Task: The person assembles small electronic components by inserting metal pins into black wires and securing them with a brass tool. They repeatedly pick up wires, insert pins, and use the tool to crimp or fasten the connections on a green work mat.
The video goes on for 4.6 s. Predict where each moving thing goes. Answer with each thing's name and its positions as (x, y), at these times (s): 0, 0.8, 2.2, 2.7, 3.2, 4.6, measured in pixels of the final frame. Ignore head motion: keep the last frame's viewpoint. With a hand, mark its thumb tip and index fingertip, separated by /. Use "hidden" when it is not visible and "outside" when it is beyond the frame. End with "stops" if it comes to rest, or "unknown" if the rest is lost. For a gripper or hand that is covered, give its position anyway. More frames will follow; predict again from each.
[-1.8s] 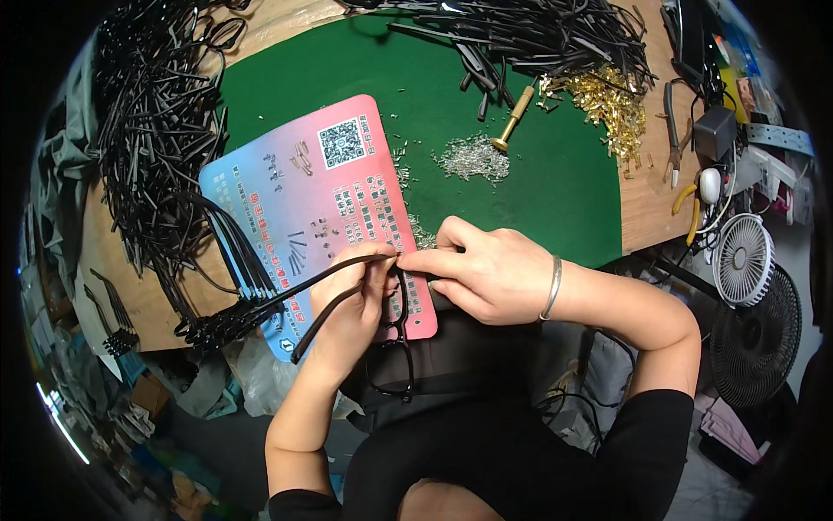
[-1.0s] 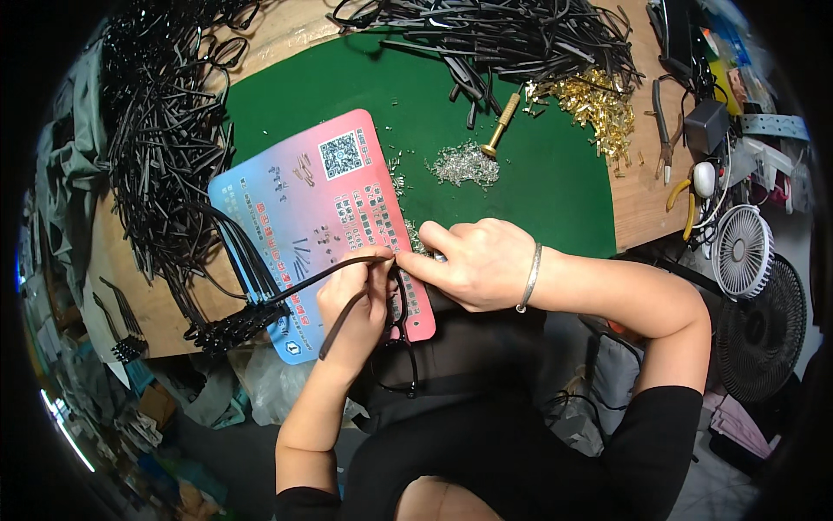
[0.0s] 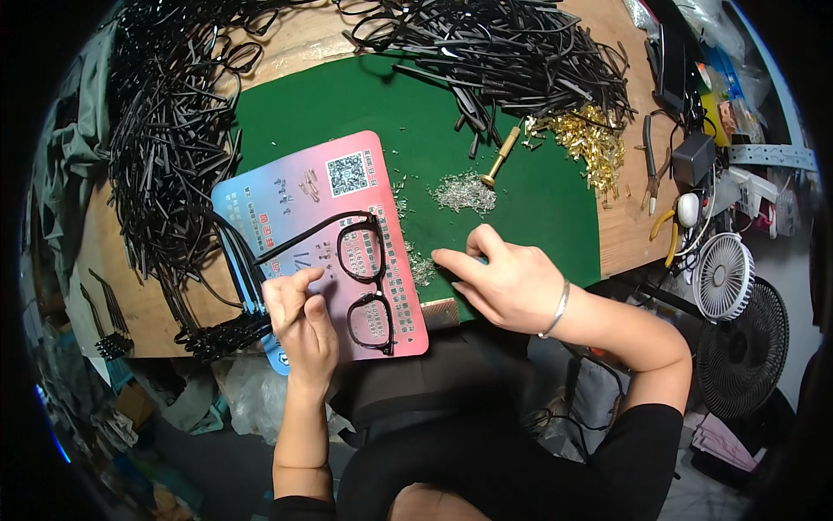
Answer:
brass screwdriver with blue-grey cap: (458, 269) (469, 265) (446, 318) (439, 315) (427, 322) (452, 284)
black eyeglass frame: (377, 287) (381, 287) (378, 261) (376, 260) (376, 259) (243, 330)
black temple arm: (299, 313) (379, 414) (369, 391) (361, 399) (356, 403) hidden
stack of assembled black eyeglasses: (228, 333) (228, 333) (228, 333) (228, 333) (228, 333) (211, 343)
left hand: (320, 293)/(315, 273) (400, 362)/(394, 356) (389, 334)/(387, 330) (387, 331)/(386, 328) (384, 330)/(384, 331) (287, 336)/(270, 328)
right hand: (463, 285)/(443, 253) (462, 277)/(437, 247) (446, 335)/(409, 324) (440, 336)/(407, 324) (436, 332)/(412, 313) (459, 305)/(447, 276)

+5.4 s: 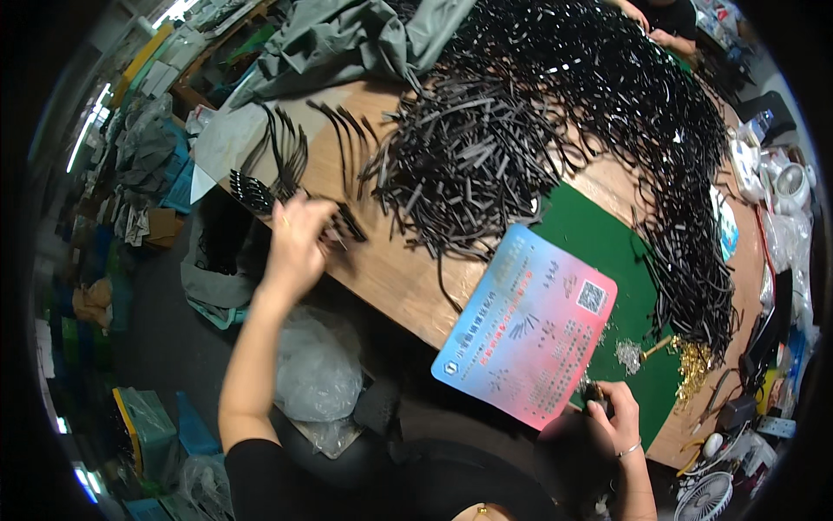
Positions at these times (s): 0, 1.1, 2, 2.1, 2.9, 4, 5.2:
brass screwdriver with blue-grey cap: (592, 392) (604, 399) (673, 386) (667, 394) (613, 409) (618, 391) (572, 400)
stack of assembled black eyeglasses: (319, 212) (275, 188) stops
black temple arm: hidden (423, 246) (553, 384) (554, 387) (571, 416) (560, 383) (552, 387)
left hand: (317, 235)/(331, 206) (424, 259)/(436, 224) (553, 390)/(565, 377) (554, 393)/(566, 381) (572, 419)/(580, 413) (553, 384)/(570, 371) (556, 386)/(566, 372)
right hand: (591, 405)/(599, 387) (594, 406)/(599, 391) (662, 382)/(665, 373) (653, 395)/(654, 386) (593, 411)/(596, 409) (603, 395)/(612, 370) (573, 414)/(571, 390)

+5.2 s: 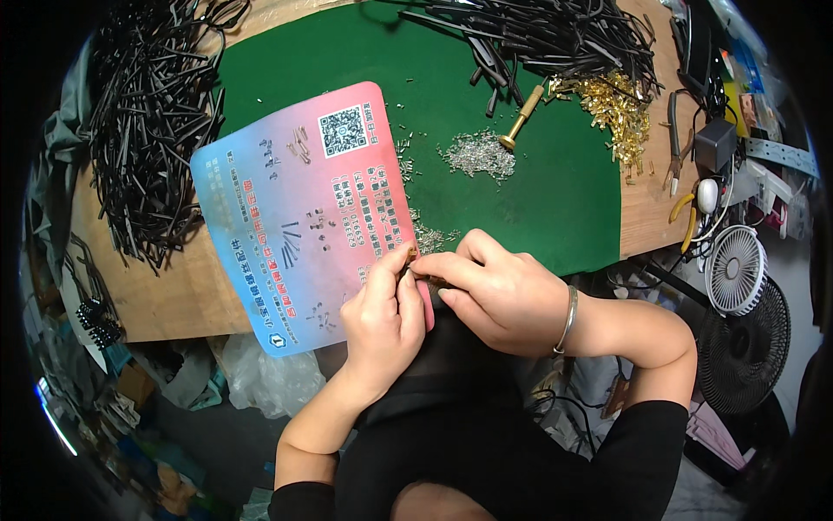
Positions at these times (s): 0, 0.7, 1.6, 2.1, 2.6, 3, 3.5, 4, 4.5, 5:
brass screwdriver with blue-grey cap: (436, 279) (433, 274) (477, 243) (553, 84) (603, 184) (492, 259) (494, 248) (465, 246) (483, 234) (523, 216)
black temple arm: (401, 276) (400, 274) (353, 285) (311, 295) (331, 334) (373, 318) (417, 300) (397, 289) (379, 280) (386, 280)
black temple arm: hidden hidden (425, 18) (388, 188) (378, 376) (442, 308) (435, 327) (430, 302) (393, 266) (408, 289)
left hand: (406, 269)/(406, 244) (404, 265)/(404, 238) (417, 33)/(417, 16) (383, 291)/(382, 258) (390, 317)/(390, 285) (442, 309)/(456, 280) (445, 294)/(460, 269) (440, 297)/(456, 275) (395, 272)/(399, 239) (397, 269)/(403, 234)
right hand: (452, 296)/(423, 269) (433, 286)/(415, 263) (477, 262)/(469, 230) (552, 107)/(560, 106) (566, 204)/(559, 186) (460, 285)/(472, 271) (455, 267)/(469, 255) (441, 284)/(445, 258) (473, 271)/(486, 198) (506, 237)/(490, 192)

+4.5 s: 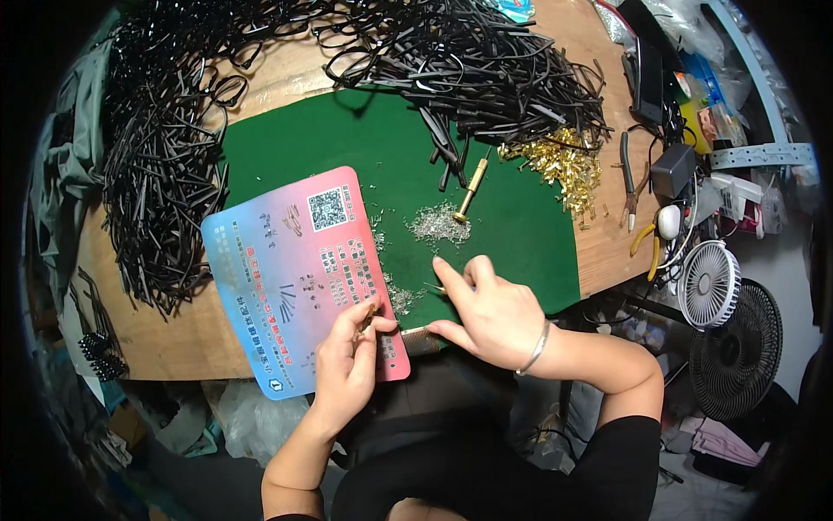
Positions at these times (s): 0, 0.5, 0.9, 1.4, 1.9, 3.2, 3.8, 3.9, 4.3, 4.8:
brass screwdriver with blue-grey cap: (445, 290) (480, 272) (480, 271) (445, 298) (406, 327) (400, 323) (413, 257) (407, 163) (432, 80) (410, 361)
black temple arm: (359, 333) (366, 333) (357, 332) (358, 330) (376, 337) (373, 334) (337, 384) (327, 409) (334, 401) (243, 325)
black temple arm: (371, 322) (385, 340) (376, 332) (374, 325) (379, 319) (378, 316) (352, 376) (340, 356) (347, 347) (348, 360)
black eyeglass frame: hidden hidden hidden hidden hidden hidden (341, 72) (341, 72) (394, 85) (389, 360)
left hand: (372, 326)/(375, 299) (375, 324)/(378, 295) (374, 327)/(380, 300) (373, 322)/(378, 296) (376, 326)/(377, 294) (375, 324)/(377, 290) (340, 317)/(346, 290) (321, 344)/(328, 296) (356, 324)/(355, 317) (324, 303)/(322, 295)
right hand: (440, 322)/(446, 260) (467, 291)/(449, 254) (467, 293)/(446, 255) (451, 310)/(432, 283) (413, 342)/(401, 321) (400, 326)/(386, 305) (401, 270)/(412, 252) (376, 175)/(395, 168) (407, 103)/(413, 102) (415, 364)/(404, 353)

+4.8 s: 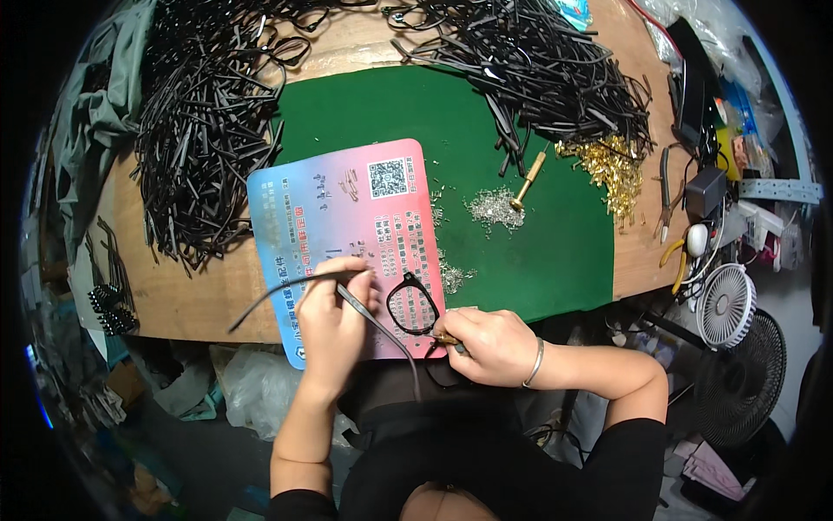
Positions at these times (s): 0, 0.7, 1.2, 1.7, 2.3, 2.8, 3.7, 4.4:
brass screwdriver with blue-grey cap: (449, 341) (496, 281) (495, 281) (495, 284) (469, 285) (477, 284) (490, 282) (498, 293)
black temple arm: (280, 287) (366, 325) (364, 325) (364, 321) (358, 264) (360, 271) (338, 243) (326, 195)
black temple arm: (388, 333) (444, 328) (435, 329) (433, 324) (433, 322) (441, 332) hidden (376, 385)
black eyeglass frame: (433, 336) (429, 337) (425, 339) (423, 339) (420, 344) (422, 346) (413, 282) (413, 271)
left hand: (370, 272)/(368, 264) (387, 289)/(406, 271) (387, 296)/(409, 271) (401, 289)/(413, 276) (404, 284)/(411, 274) (393, 283)/(409, 268) (425, 370)/(423, 360) (431, 350)/(416, 339)
right hand: (453, 345)/(444, 332) (490, 307)/(489, 263) (485, 302)/(465, 270) (481, 308)/(456, 278) (459, 306)/(434, 283) (456, 296)/(439, 269) (481, 298)/(462, 269) (484, 311)/(462, 287)

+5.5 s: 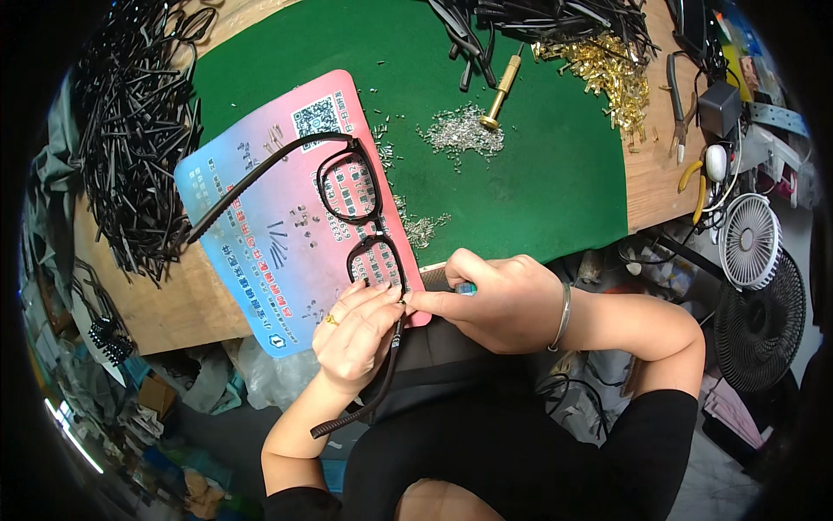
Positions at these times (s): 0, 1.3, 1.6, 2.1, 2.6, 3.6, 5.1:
brass screwdriver with blue-grey cap: (463, 288) (433, 266) (428, 262) (480, 224) (531, 42) (489, 248) (503, 187)
black temple arm: (258, 171) (185, 225) (205, 238) (213, 239) stops
black temple arm: (377, 395) (317, 299) (158, 292) stops
black eyeglass frame: (377, 227) (264, 292) (203, 326) stops
black temple arm: hidden hidden hidden (71, 224) (335, 327) (442, 299) (394, 265)
left hand: (400, 307)/(397, 304) (359, 319)/(354, 301) (246, 298)/(233, 288) (85, 231)/(81, 220) (320, 285)/(314, 263) (441, 306)/(459, 285) (392, 263)/(395, 240)
right hand: (454, 310)/(424, 300) (450, 287)/(421, 251) (441, 275)/(418, 243) (481, 237)/(481, 211) (543, 64)/(550, 54) (451, 287)/(462, 276) (484, 219)/(457, 185)

